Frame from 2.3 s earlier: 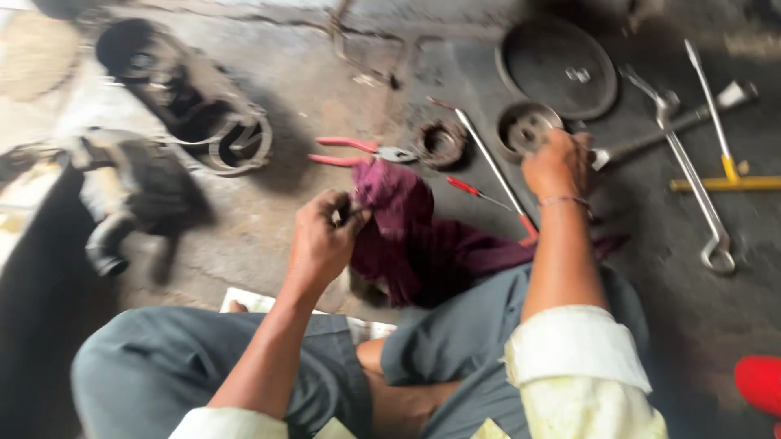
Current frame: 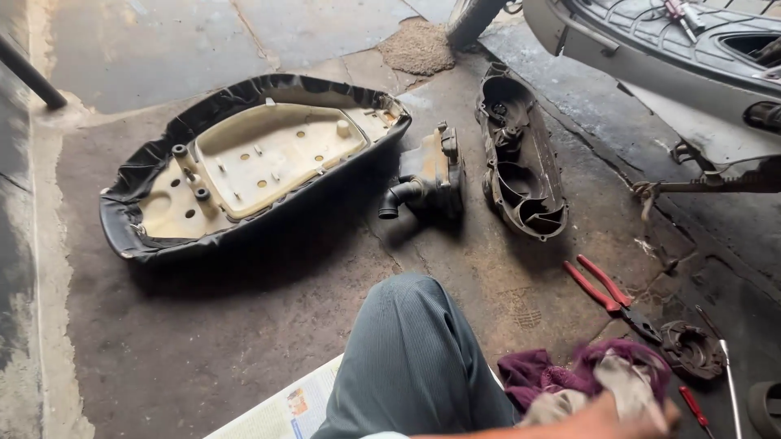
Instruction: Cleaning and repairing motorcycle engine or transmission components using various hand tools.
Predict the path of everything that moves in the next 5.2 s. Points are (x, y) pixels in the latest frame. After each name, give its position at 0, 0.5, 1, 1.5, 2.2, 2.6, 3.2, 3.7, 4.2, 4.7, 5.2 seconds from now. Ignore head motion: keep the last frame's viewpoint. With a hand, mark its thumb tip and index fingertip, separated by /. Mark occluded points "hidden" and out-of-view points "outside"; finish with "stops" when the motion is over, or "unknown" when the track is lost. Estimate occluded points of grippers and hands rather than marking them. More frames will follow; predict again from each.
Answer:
black plastic air filter box with hose: (427, 177) (425, 197) (427, 207) (488, 296) (489, 326) (498, 331) (527, 326) (513, 331) (502, 343) (509, 340) (531, 320)
maroon and beige cleaning rag: hidden (658, 436) (617, 433) (645, 434) (553, 321) (541, 342) (619, 408) (567, 361) (564, 319) (581, 355) (647, 438)
left hand: (622, 422)/(621, 408) (408, 215)/(389, 200) (426, 188)/(414, 183) (548, 198)/(538, 207) (603, 259)/(581, 238) (610, 259)/(582, 233) (600, 249)/(580, 236) (603, 244)/(576, 238) (605, 251)/(583, 240) (612, 261)/(583, 252) (561, 216)/(536, 217)

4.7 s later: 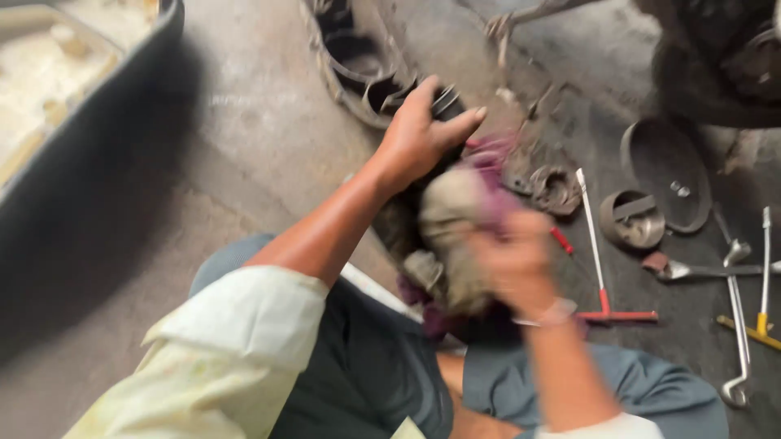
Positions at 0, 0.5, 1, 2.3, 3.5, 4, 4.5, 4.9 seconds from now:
black plastic air filter box with hose: (405, 226) (428, 199) (428, 191) (380, 119) (398, 100) (445, 155) (541, 232) (576, 317)
maroon and beige cleaning rag: (470, 226) (538, 279) (640, 276) (511, 185) (482, 181) (483, 273) (537, 309) (563, 320)
left hand: (480, 121)/(447, 118) (414, 75)/(387, 84) (405, 75)/(364, 89) (427, 122)/(409, 122) (426, 108)/(411, 101) (420, 73)/(403, 75) (541, 159)/(496, 144) (604, 262)/(560, 229)
right hand: (472, 242)/(483, 224) (581, 279)/(586, 272) outside (468, 183)/(460, 204) (461, 155)/(469, 144) (436, 300)/(434, 298) (550, 320)/(564, 308) (593, 309)/(607, 303)

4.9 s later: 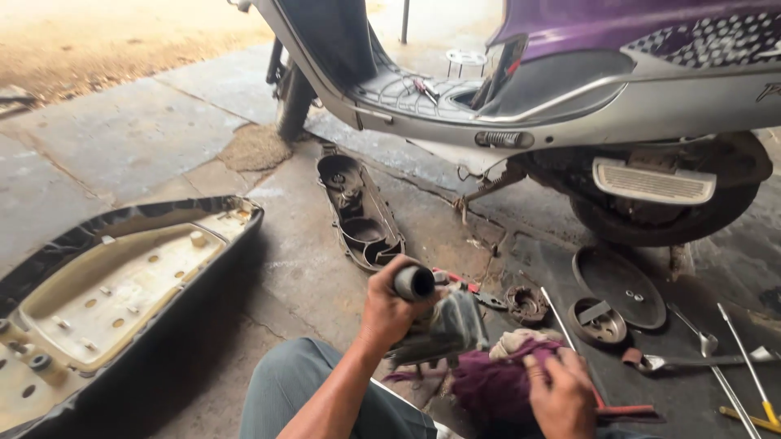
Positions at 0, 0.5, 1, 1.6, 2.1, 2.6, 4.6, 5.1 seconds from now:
black plastic air filter box with hose: (442, 323) (416, 347) (409, 294) (423, 307) (412, 283) (396, 317) (354, 303) (368, 302)
maroon and beige cleaning rag: (506, 378) (496, 393) (498, 398) (477, 382) (527, 374) (516, 397) hidden hidden
left hand: (443, 288)/(422, 277) (463, 346)/(471, 311) (482, 338)/(495, 330) (422, 290)/(419, 269) (419, 280)/(404, 261) (397, 323)/(417, 324) (421, 323)/(431, 321) (437, 322)/(449, 311)
right hand: (523, 363)/(535, 359) (488, 388)/(484, 335) (485, 406)/(468, 362) (524, 369)/(494, 328) (554, 357)/(543, 357) (553, 374)/(538, 377) unknown

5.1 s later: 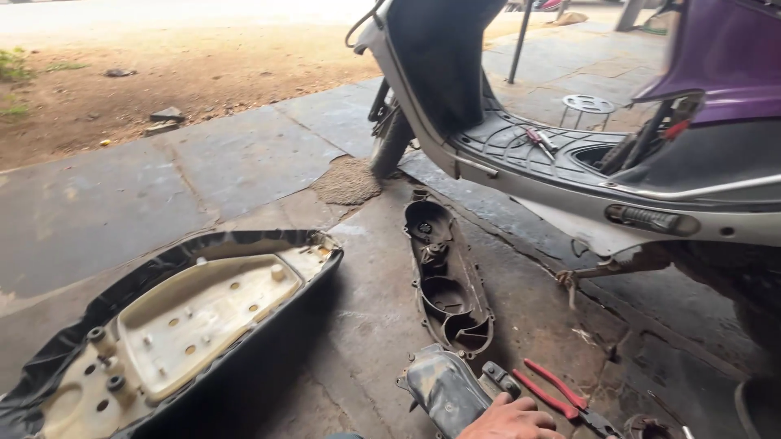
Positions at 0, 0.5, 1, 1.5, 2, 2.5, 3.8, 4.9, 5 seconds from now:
black plastic air filter box with hose: (449, 390) (445, 389) (454, 364) (505, 376) (529, 437) outside (559, 426) outside outside
left hand: outside/(558, 437) outside (507, 428)/(534, 422) (453, 315)/(439, 316) (430, 325)/(451, 340) (478, 363)/(471, 348) (476, 385)/(480, 379) (476, 408)/(461, 392) (474, 406)/(460, 391)

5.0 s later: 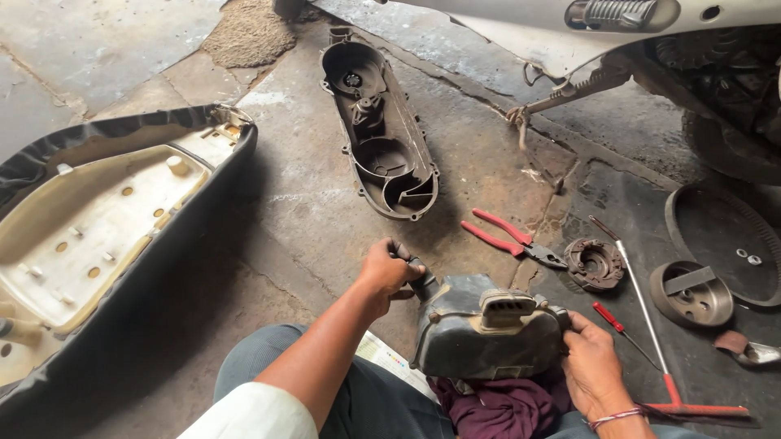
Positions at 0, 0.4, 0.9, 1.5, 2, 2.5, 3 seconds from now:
black plastic air filter box with hose: (491, 332) (470, 314) (459, 319) stops
red-handled T socket wrench: (650, 329) (650, 329) (650, 329) (656, 300) (665, 251) (630, 233) (582, 276)
thin rusty metal rod: (603, 227) (603, 227) (603, 227) (603, 227) (603, 227) (595, 214) (527, 257)
left hand: (422, 267)/(407, 256) (408, 262)/(404, 250) (420, 246)/(421, 234) (441, 240)/(439, 231) (441, 239)/(443, 230) (439, 247)/(439, 236) (507, 274)/(522, 249)
right hand: (559, 334)/(546, 311) (546, 320)/(546, 297) (541, 318)/(543, 296) (659, 300)/(663, 295) (639, 232)/(641, 226) (607, 228)/(616, 227) (559, 294)/(556, 281)

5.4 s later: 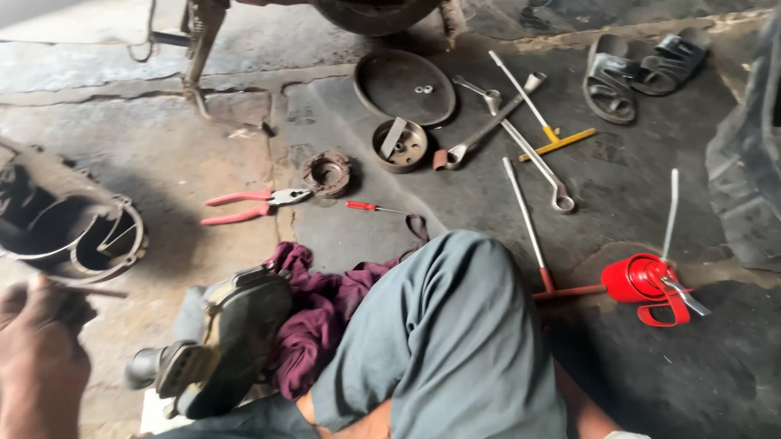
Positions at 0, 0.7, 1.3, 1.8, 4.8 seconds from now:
red-handled T socket wrench: (531, 238) (555, 232) (540, 221) (527, 221) hidden
thin rusty metal rod: (92, 291) (93, 285) (94, 278) (114, 290) hidden
right hand: (502, 289)/(503, 270) (534, 261)/(519, 248) (449, 245)/(448, 233) (526, 224)/(533, 219) unknown

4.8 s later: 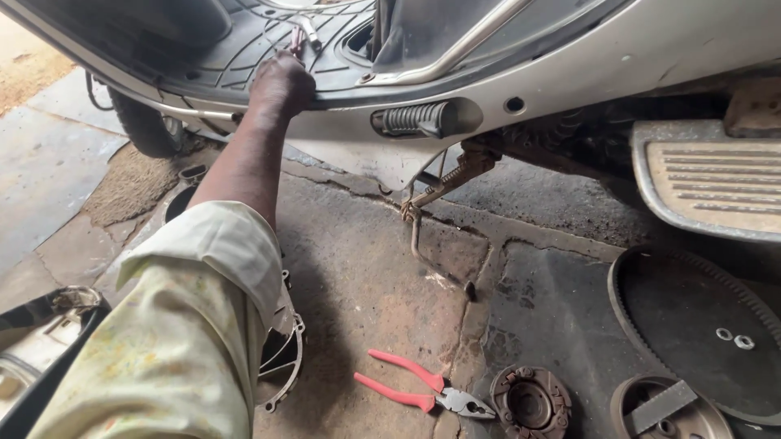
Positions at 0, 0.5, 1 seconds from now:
large red-handled screwdriver: (295, 44) (311, 74) outside
left hand: (300, 80)/(303, 78) (290, 101)/(291, 94) outside

